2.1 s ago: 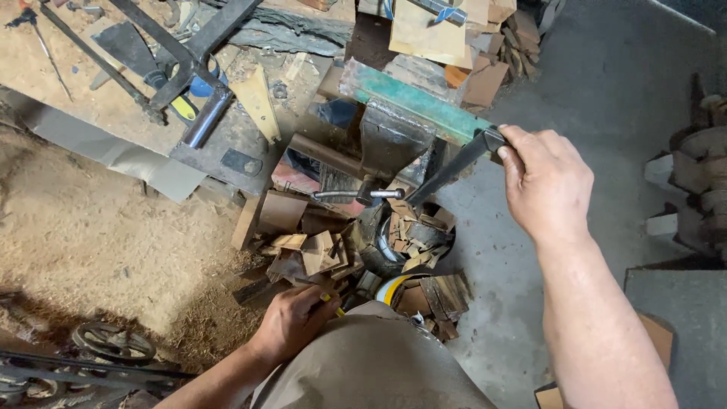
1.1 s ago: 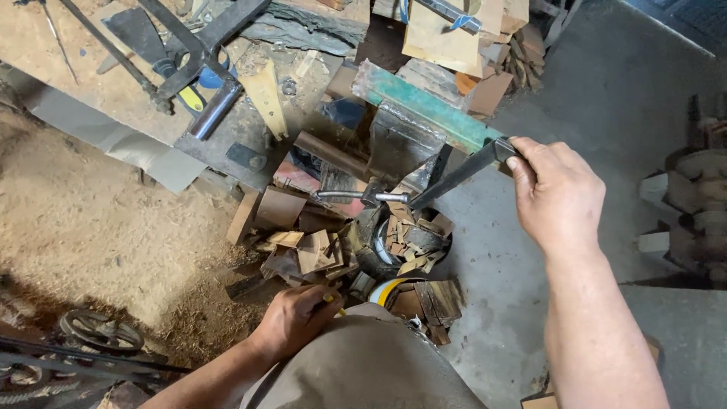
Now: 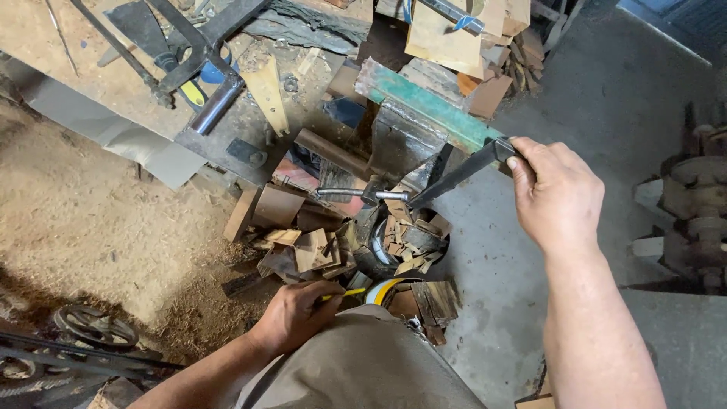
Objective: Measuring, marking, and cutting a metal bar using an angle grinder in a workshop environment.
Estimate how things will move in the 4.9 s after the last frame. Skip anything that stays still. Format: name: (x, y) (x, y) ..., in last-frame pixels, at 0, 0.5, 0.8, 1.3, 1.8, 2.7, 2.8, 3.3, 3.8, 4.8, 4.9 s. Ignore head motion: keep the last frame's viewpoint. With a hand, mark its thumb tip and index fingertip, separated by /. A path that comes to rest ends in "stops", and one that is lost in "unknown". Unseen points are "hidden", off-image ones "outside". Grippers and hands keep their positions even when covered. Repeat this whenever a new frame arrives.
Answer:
yellow pencil: (344, 293) (425, 203) (457, 182) (459, 182) (464, 184) (461, 182) stops
left hand: (340, 299)/(344, 292) (394, 242)/(407, 210) (419, 223)/(435, 193) (423, 225)/(438, 198) (424, 227)/(442, 200) (426, 228)/(443, 200) (427, 229)/(444, 200) (428, 227)/(440, 198) (427, 227)/(440, 201) (423, 222)/(437, 197) (422, 221)/(436, 197)

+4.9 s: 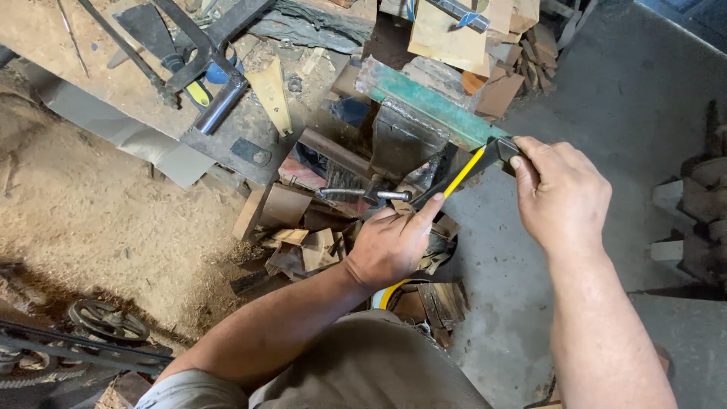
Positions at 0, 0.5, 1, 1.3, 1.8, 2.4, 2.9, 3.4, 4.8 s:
metal try square: (483, 162) (477, 161) (475, 164) (487, 206) (540, 313) (557, 174) (510, 114) (503, 109) (517, 117)
yellow pencil: (461, 176) (441, 186) (432, 227) (371, 249) (331, 277) (331, 282) (316, 279) (334, 273) (373, 284)
left hand: (421, 220)/(434, 195) (411, 231)/(425, 199) (398, 279)/(409, 246) (343, 291)/(353, 265) (309, 308)/(320, 280) (308, 309)/(321, 283) (298, 306)/(308, 281) (314, 298)/(323, 274) (363, 305)/(375, 288)
right hand: (521, 157)/(520, 138) (521, 156)/(520, 139) (522, 156)/(518, 141) (525, 224)/(529, 213) (577, 341)/(584, 336) (580, 202)/(588, 200) (498, 173)/(507, 156) (494, 168)/(503, 150) (501, 175)/(509, 159)

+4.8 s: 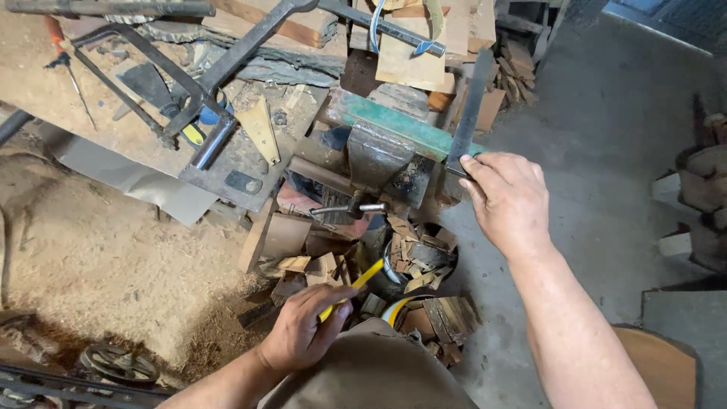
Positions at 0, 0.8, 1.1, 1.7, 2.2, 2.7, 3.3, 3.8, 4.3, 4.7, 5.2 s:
metal try square: (467, 125) (481, 121) (485, 114) (473, 144) (464, 161) (462, 160) (467, 141) (470, 136) (464, 147) (459, 162) (457, 164)
yellow pencil: (353, 287) (462, 143) (471, 132) (488, 91) (494, 79) (491, 77) (475, 73) (467, 84) (467, 87) stops
left hand: (345, 307)/(355, 291) (480, 144)/(463, 150) (492, 133)/(467, 145) (493, 110)/(469, 127) (490, 100)/(472, 109) (487, 99)/(469, 110) (481, 92)/(462, 115) (474, 97)/(454, 118) (471, 100)/(454, 120) (466, 106)/(454, 126) (461, 113)/(453, 131)

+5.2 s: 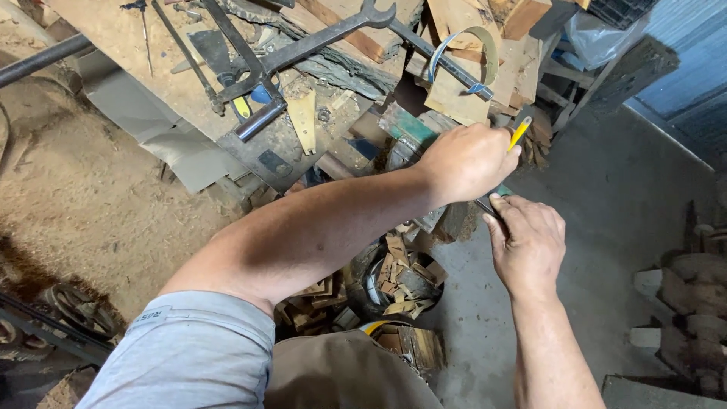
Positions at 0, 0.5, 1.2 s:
metal try square: (487, 200) (490, 196) (501, 184)

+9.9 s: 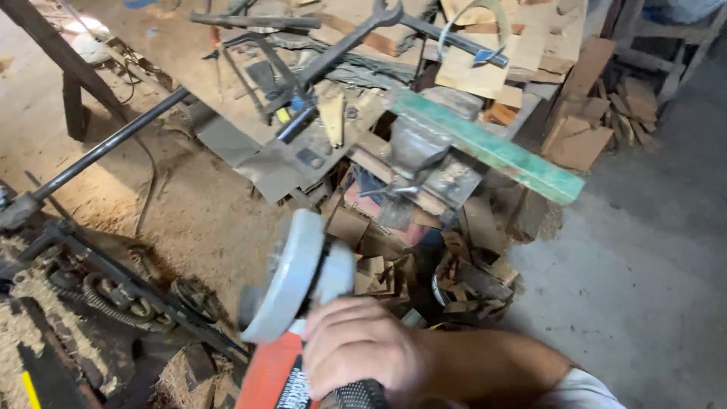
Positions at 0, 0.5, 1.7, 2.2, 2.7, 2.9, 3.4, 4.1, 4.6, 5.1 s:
orange and silver angle grinder: (290, 318) (416, 290) (439, 253) (447, 239) (452, 230) (452, 229) (453, 230) (454, 226) stops
right hand: outside/(305, 390) (436, 322)/(447, 314) (428, 309)/(433, 311) (435, 288)/(437, 287) (430, 280)/(447, 276) (435, 277)/(446, 271) (437, 278)/(449, 273) (442, 275)/(451, 275) (446, 275)/(453, 277) (449, 276)/(452, 275)

